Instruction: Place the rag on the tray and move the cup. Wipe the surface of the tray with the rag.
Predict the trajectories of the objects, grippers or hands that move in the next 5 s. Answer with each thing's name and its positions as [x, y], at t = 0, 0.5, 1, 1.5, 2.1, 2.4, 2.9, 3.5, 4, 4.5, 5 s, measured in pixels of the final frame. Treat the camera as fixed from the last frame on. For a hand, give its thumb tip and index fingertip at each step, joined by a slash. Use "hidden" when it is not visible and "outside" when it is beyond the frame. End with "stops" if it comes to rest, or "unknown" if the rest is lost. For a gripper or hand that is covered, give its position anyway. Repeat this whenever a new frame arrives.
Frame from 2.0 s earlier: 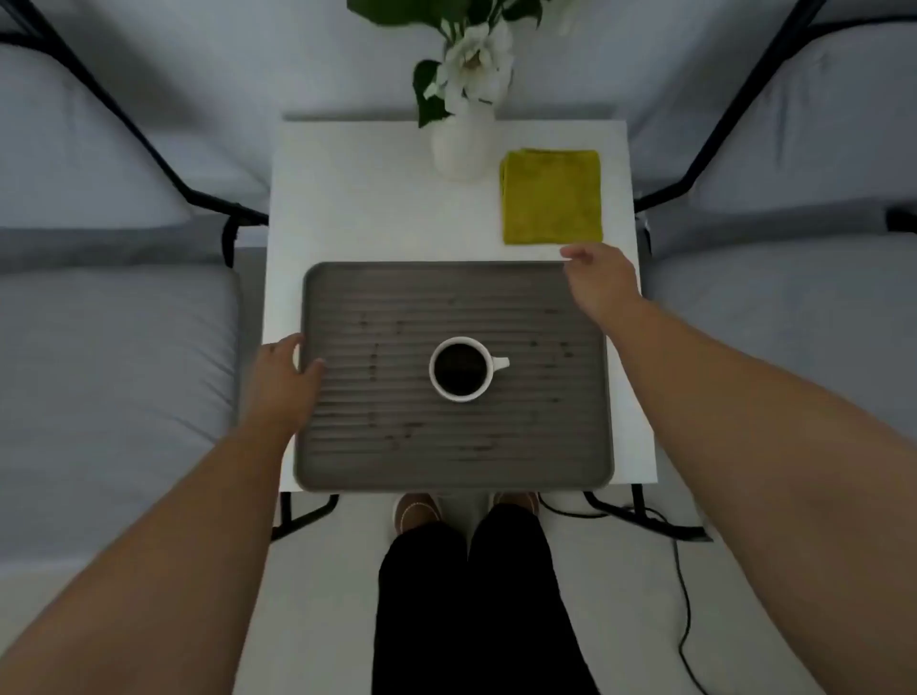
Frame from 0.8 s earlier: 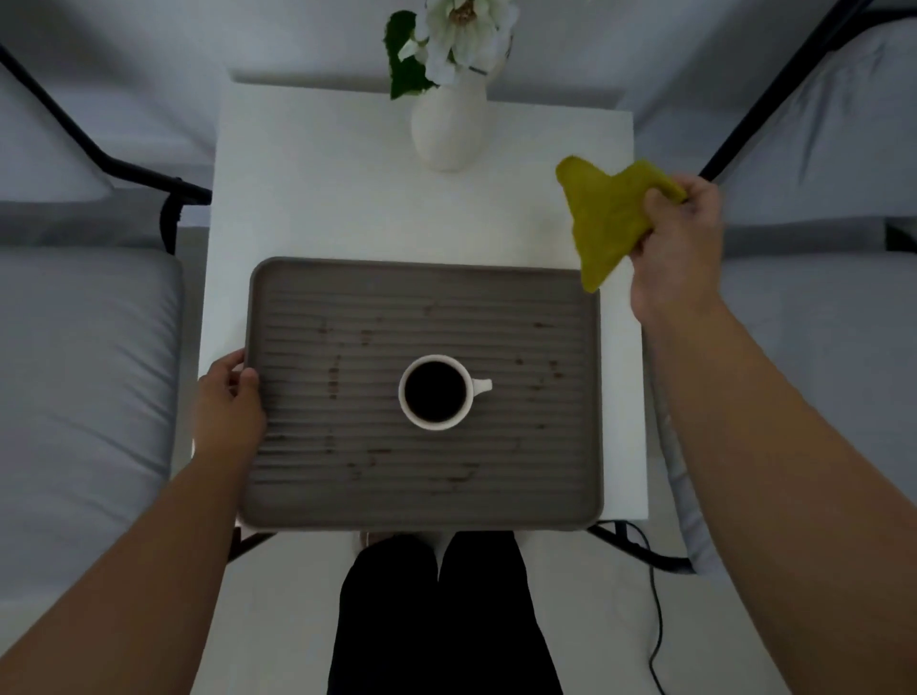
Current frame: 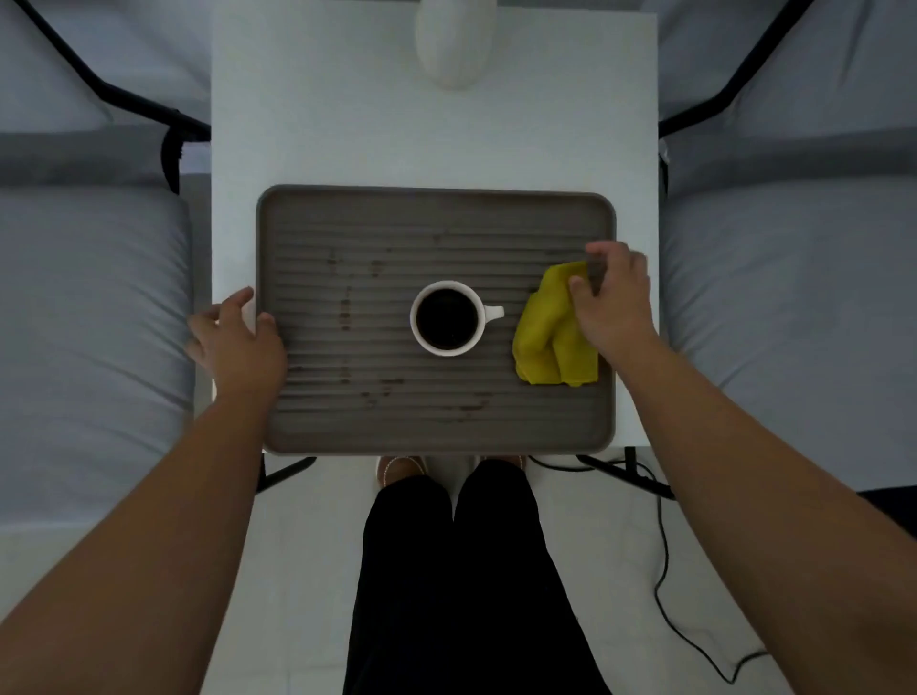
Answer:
yellow rag: [556, 330] [554, 326] [554, 326] [554, 326] [562, 313] [580, 280] [560, 276] [572, 310] [566, 314] [375, 377] [371, 396]
white and blue coffee cup: [447, 318] [447, 320] [474, 275] [499, 228] stops
left hand: [261, 317]/[250, 294] [419, 330]/[435, 309] [447, 281]/[460, 258] [464, 240]/[495, 213] [289, 341]/[248, 309] [262, 364]/[255, 335] [260, 365]/[258, 333] [259, 365]/[256, 334] [258, 364]/[253, 332] stops
right hand: [578, 278]/[586, 249] [494, 320]/[487, 308] [518, 273]/[507, 267] [545, 229]/[535, 220] [510, 336]/[538, 295] [573, 298]/[578, 263] [548, 293]/[543, 253] [556, 333]/[560, 296] [564, 325]/[562, 295] [374, 408]/[354, 375] [407, 402]/[378, 396]

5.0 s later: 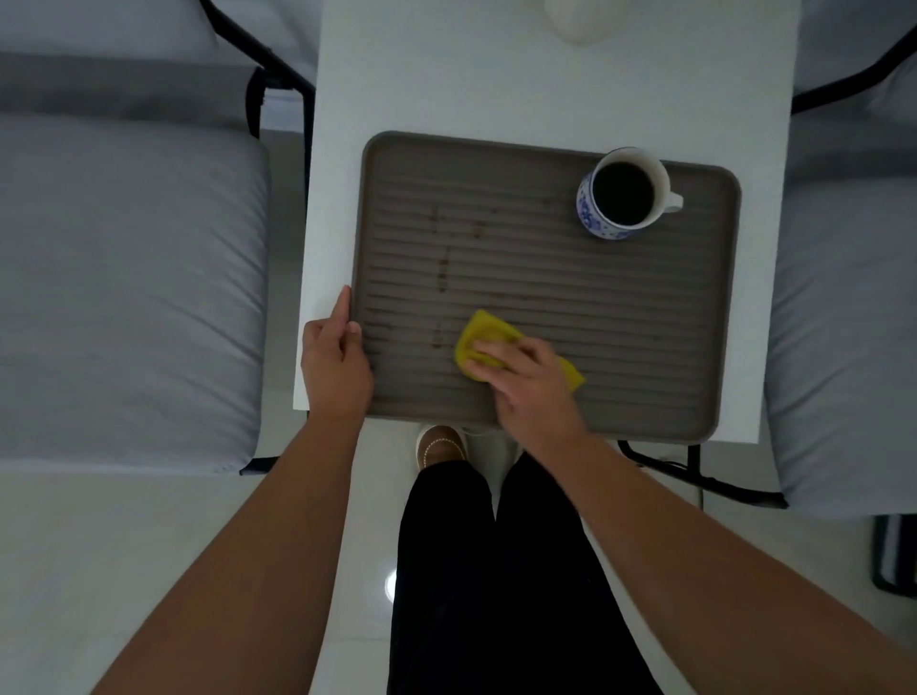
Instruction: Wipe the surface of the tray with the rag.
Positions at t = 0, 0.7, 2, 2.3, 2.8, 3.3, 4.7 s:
yellow rag: [507, 355] [526, 360] [659, 357] [565, 340] [651, 362] [677, 377] [521, 353]
right hand: [501, 373]/[471, 364] [512, 380]/[490, 362] [644, 376]/[634, 342] [550, 364]/[548, 324] [627, 376]/[634, 338] [667, 422]/[653, 380] [490, 386]/[470, 353]

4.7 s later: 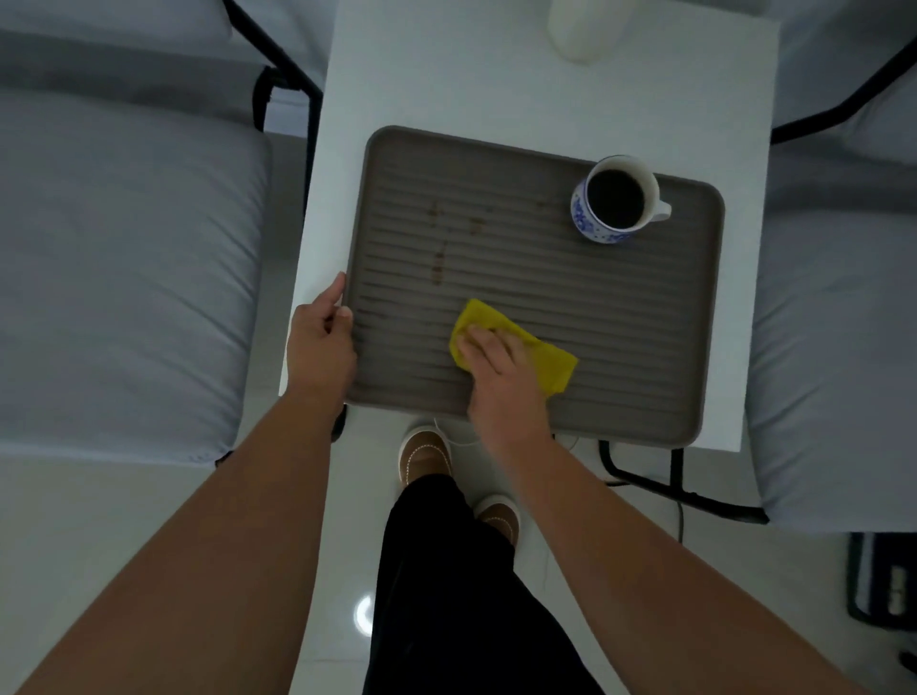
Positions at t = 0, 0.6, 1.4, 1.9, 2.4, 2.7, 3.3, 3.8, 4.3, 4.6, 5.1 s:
yellow rag: [513, 348] [492, 332] [553, 321] [522, 302] [485, 290] [488, 269] [432, 257] [439, 236] [543, 233] [517, 230] [444, 227]
right hand: [480, 380]/[462, 348] [472, 368]/[445, 350] [520, 350]/[509, 308] [501, 332]/[476, 306] [460, 324]/[435, 287] [469, 300]/[444, 279] [421, 287]/[392, 253] [407, 250]/[397, 210] [503, 228]/[532, 189] [484, 234]/[498, 194] [422, 254]/[399, 211]

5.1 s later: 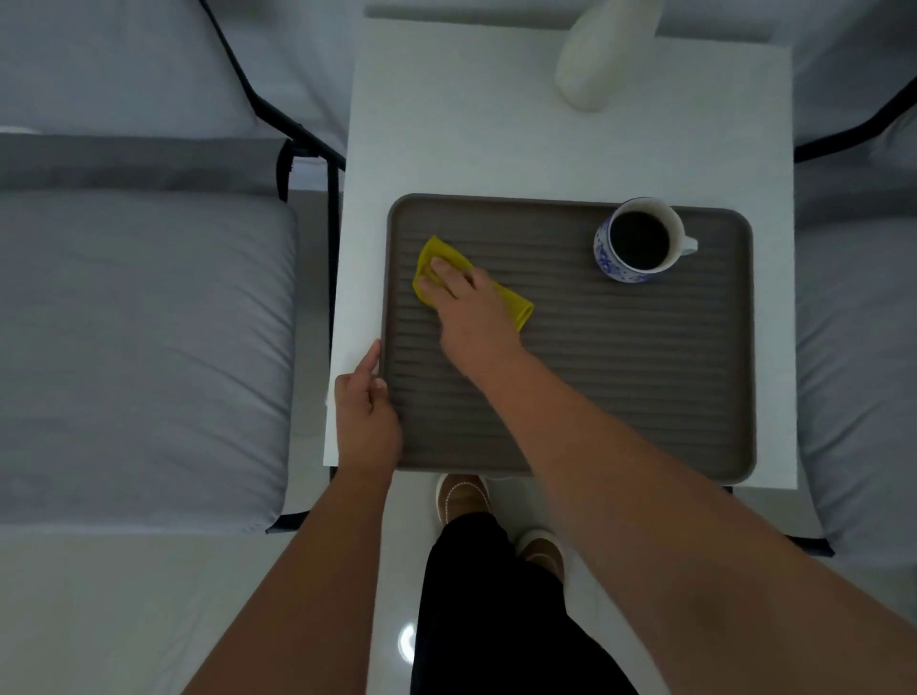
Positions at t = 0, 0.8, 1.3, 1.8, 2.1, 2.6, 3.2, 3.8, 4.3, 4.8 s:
yellow rag: [470, 287] [554, 310] [538, 303] [524, 317] [524, 320] [515, 284] [452, 305] [501, 377] [563, 381] [716, 397]
right hand: [451, 315]/[425, 276] [530, 345]/[514, 305] [513, 314]/[498, 282] [496, 337]/[485, 302] [492, 336]/[482, 297] [493, 292]/[479, 256] [427, 338]/[406, 301] [473, 415]/[452, 372] [546, 414]/[520, 373] [702, 400]/[723, 359]

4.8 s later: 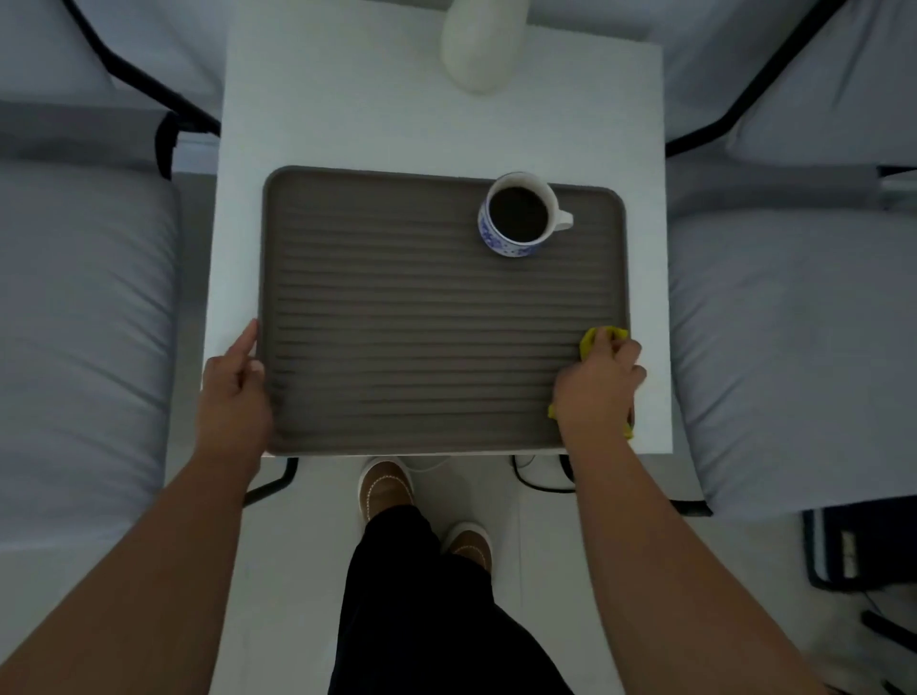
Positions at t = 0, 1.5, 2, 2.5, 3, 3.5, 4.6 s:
yellow rag: [599, 370] [591, 361] [391, 391] [578, 401] [469, 423] [332, 415] [523, 421]
right hand: [587, 373]/[605, 333] [575, 383]/[566, 332] [353, 426]/[347, 377] [569, 422]/[539, 394] [443, 447]/[426, 412] [304, 451]/[275, 419] [561, 220]/[549, 206]

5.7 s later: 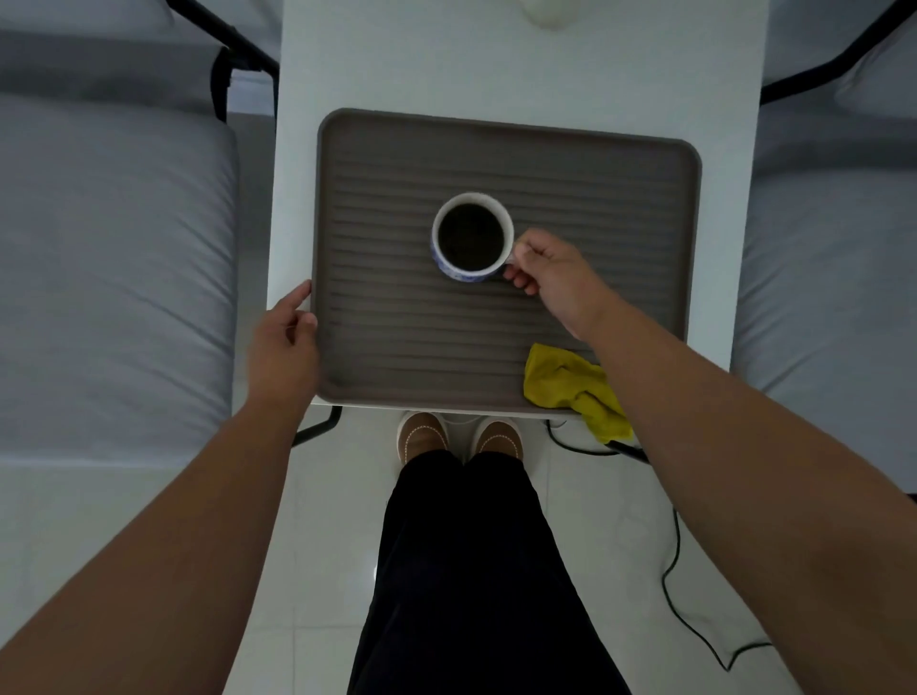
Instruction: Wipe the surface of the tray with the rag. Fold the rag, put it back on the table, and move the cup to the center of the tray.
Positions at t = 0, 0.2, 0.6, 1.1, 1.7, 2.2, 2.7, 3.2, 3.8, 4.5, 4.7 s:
yellow rag: [576, 390] [576, 390] [576, 390] [632, 324] [638, 230] [508, 210] [637, 196] [420, 173] [642, 188] [665, 333] [726, 323]
white and blue coffee cup: [471, 238] [457, 268] [454, 277] stops
left hand: [304, 316]/[309, 277] [303, 317]/[308, 278] [302, 321]/[309, 279] [302, 329]/[303, 281] [302, 327]/[307, 278] [305, 328]/[310, 277] [305, 324]/[309, 278] [303, 328]/[308, 281] [305, 336]/[307, 279] [552, 320]/[563, 285] [715, 230]/[720, 241]
right hand: [519, 251]/[511, 264] [504, 276]/[498, 291] [529, 317]/[530, 306] [631, 330]/[633, 312] [640, 250]/[639, 215] [510, 209]/[498, 197] [633, 204]/[626, 188] [420, 161]/[416, 147] [650, 215]/[626, 182] [687, 280]/[650, 272] [719, 293]/[686, 268]

